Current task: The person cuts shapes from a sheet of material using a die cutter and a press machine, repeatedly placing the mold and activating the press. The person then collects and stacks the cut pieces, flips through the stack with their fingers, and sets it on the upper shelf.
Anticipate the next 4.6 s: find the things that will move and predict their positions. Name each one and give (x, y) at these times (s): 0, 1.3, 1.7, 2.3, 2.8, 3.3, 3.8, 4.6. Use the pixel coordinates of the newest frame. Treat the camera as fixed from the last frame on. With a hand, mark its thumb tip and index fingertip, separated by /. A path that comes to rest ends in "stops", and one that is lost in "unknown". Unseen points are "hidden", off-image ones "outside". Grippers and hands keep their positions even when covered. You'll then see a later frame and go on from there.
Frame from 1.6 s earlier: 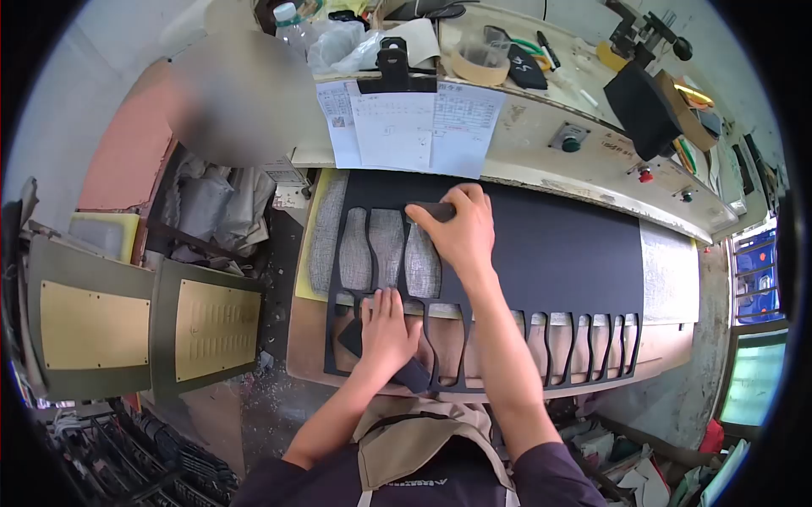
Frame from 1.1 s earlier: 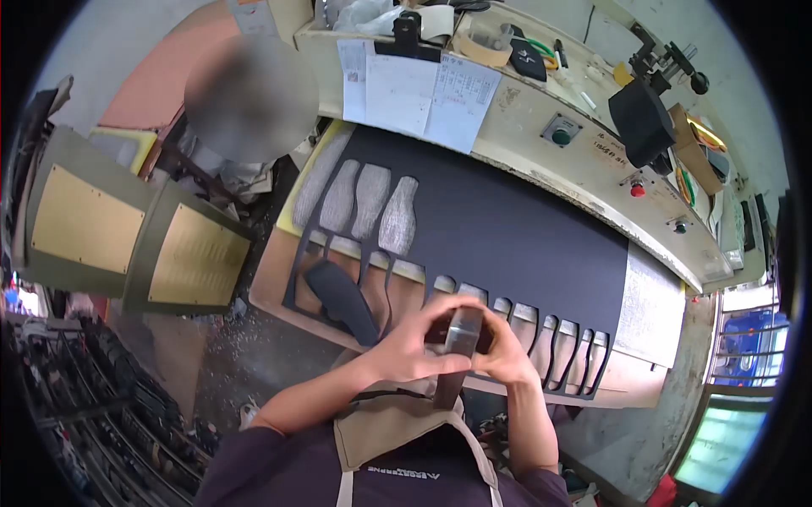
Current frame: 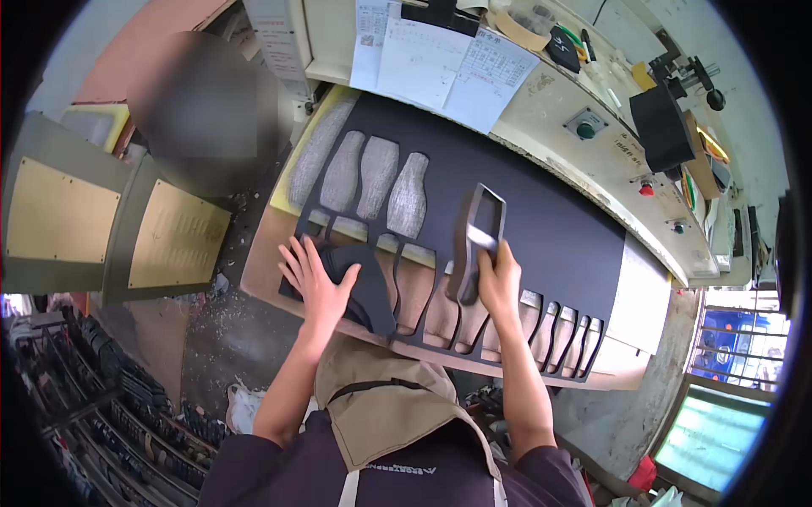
metal cutting die: (478, 241) (440, 183) (440, 183) (440, 183) (440, 183) (418, 209) (435, 290) (475, 388)
black material sheet: (482, 228) (522, 241) (493, 209) (487, 200) (492, 224) (480, 248) stops
sliding press table with cutting board: (450, 279) (478, 280) (483, 248) (483, 243) (470, 267) (460, 305) stops
stack of black cut pieces: (355, 285) (354, 252) stops
left hand: (342, 266)/(312, 243) (429, 228)/(426, 190) (453, 292)/(447, 287) (450, 290)/(450, 275) (432, 326)/(427, 315) (398, 303)/(396, 266) (414, 326)/(463, 270) (487, 406)/(498, 355)
right hand: (482, 257)/(485, 247) (507, 189)/(540, 170) (468, 301)/(475, 276) (447, 299)/(453, 269) (442, 323)/(451, 298) (417, 186)/(438, 179) (435, 324)/(462, 321) (461, 413)/(454, 395)

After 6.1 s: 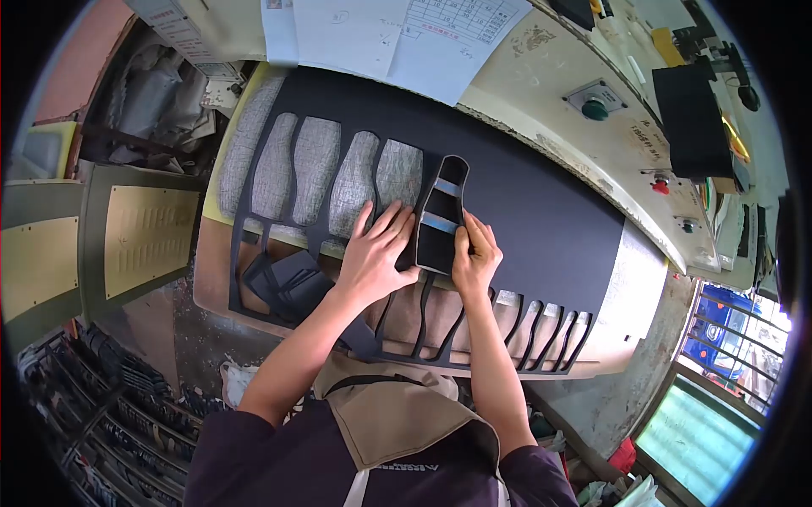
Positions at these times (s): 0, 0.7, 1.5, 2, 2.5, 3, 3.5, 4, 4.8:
metal cutting die: (441, 213) (443, 157) (443, 157) (443, 157) (442, 213) (454, 327) (478, 398) (480, 375) (464, 225)
black material sheet: (476, 209) (470, 180) (473, 153) (473, 194) (474, 212) stops
sliding press table with cutting board: (438, 285) (466, 221) (479, 201) (452, 234) (444, 277) stops
left hand: (415, 261)/(413, 217) (445, 282)/(440, 270) (441, 260)/(436, 256) (429, 295)/(421, 276) (394, 300)/(388, 261) (466, 381)/(461, 331) (496, 410)/(503, 372) (471, 404)/(470, 366) (442, 287)/(442, 249)
right hand: (462, 230)/(462, 214) (512, 201)/(556, 173) (449, 284)/(458, 267) (444, 291)/(467, 268) (423, 257)/(467, 241) (465, 362)/(475, 337) (489, 403)/(485, 368) (470, 402)/(463, 383) (481, 245)/(492, 220)

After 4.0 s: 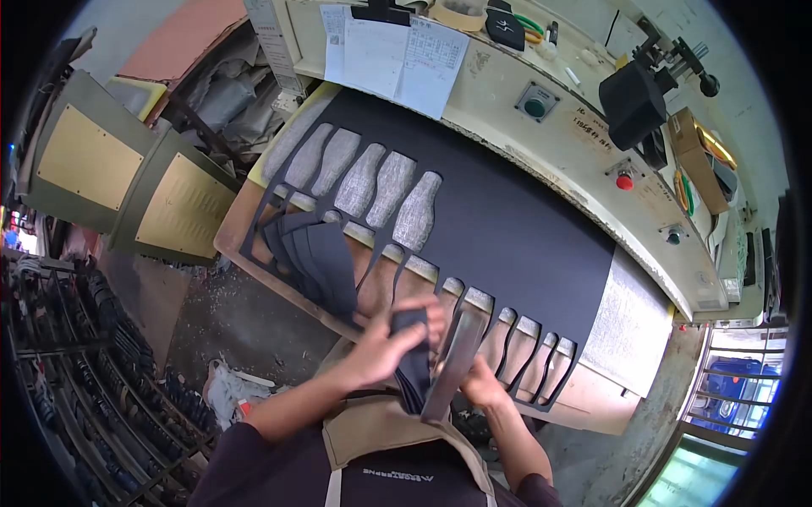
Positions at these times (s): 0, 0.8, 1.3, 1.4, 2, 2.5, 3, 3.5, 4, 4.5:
metal cutting die: (454, 361) (457, 221) (456, 216) (458, 206) (487, 159) hidden hidden hidden (453, 185) (439, 245)
black material sheet: (457, 234) (457, 234) (457, 234) (457, 234) (516, 202) (479, 212) (481, 205) (473, 173) (474, 239) (474, 239)
sliding press table with cutting board: (444, 279) (444, 279) (444, 279) (444, 279) (500, 235) (481, 212) (483, 209) (472, 209) (440, 279) (440, 279)
left hand: (432, 344)/(437, 302) (429, 259)/(432, 224) (431, 254)/(437, 218) (435, 249)/(440, 213) (453, 251)/(446, 246) (468, 205)/(464, 201) (471, 209)/(466, 207) (455, 237)/(448, 233) (420, 284)/(420, 241) (408, 287)/(428, 238)
right hand: (438, 382)/(434, 358) (468, 232)/(479, 212) (467, 226)/(478, 207) (470, 218)/(481, 200) (482, 196)/(500, 167) (480, 242)/(486, 215) (480, 243)/(482, 215) (454, 268)/(468, 248) (444, 190)/(462, 193) (419, 254)/(431, 268)

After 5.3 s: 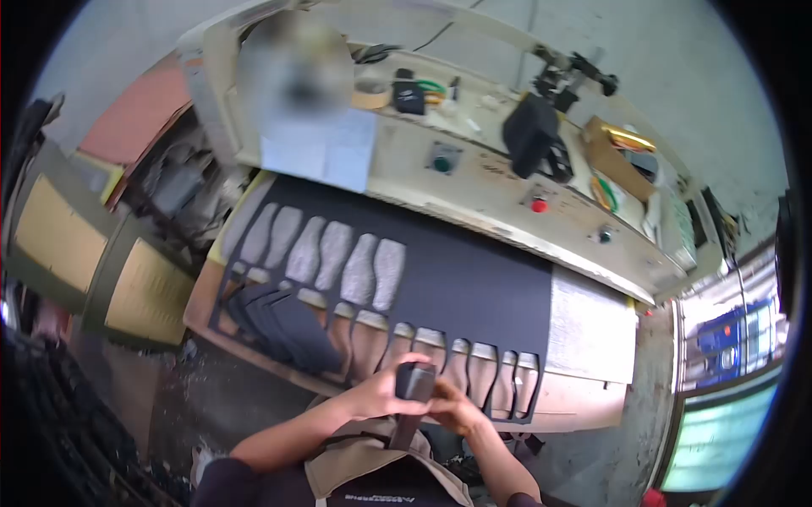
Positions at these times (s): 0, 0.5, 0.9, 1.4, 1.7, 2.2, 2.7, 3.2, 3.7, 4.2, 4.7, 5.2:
metal cutting die: (414, 399) (438, 419) (436, 368) (436, 373) (436, 373) (436, 373) (436, 373) (436, 373) (436, 373) (436, 373) (436, 373) hidden
stack of black cut pieces: (285, 327) (285, 327) (300, 327) (301, 334) (322, 314) (413, 322) (459, 311) (464, 311) (574, 164) (549, 111) (539, 104) (541, 102)
left hand: (422, 413)/(429, 365) (429, 410)/(427, 381) (303, 318)/(273, 295) (266, 298)/(243, 300) (310, 312)/(280, 297) (396, 341)/(353, 267) (466, 332)/(461, 280) (455, 320)/(467, 272) (580, 125)/(565, 105) (531, 63)/(540, 89) (520, 63)/(546, 96) (416, 200)/(412, 188)
right hand: (425, 407)/(418, 381) (407, 433)/(405, 417) (457, 369)/(458, 359) (315, 355)/(327, 326) (307, 355)/(322, 333) (383, 376)/(383, 319) (474, 336)/(492, 294) (476, 322)/(507, 291) (586, 172)/(566, 194) (538, 122)/(558, 131) (526, 118)/(560, 125) (681, 213)/(681, 203)

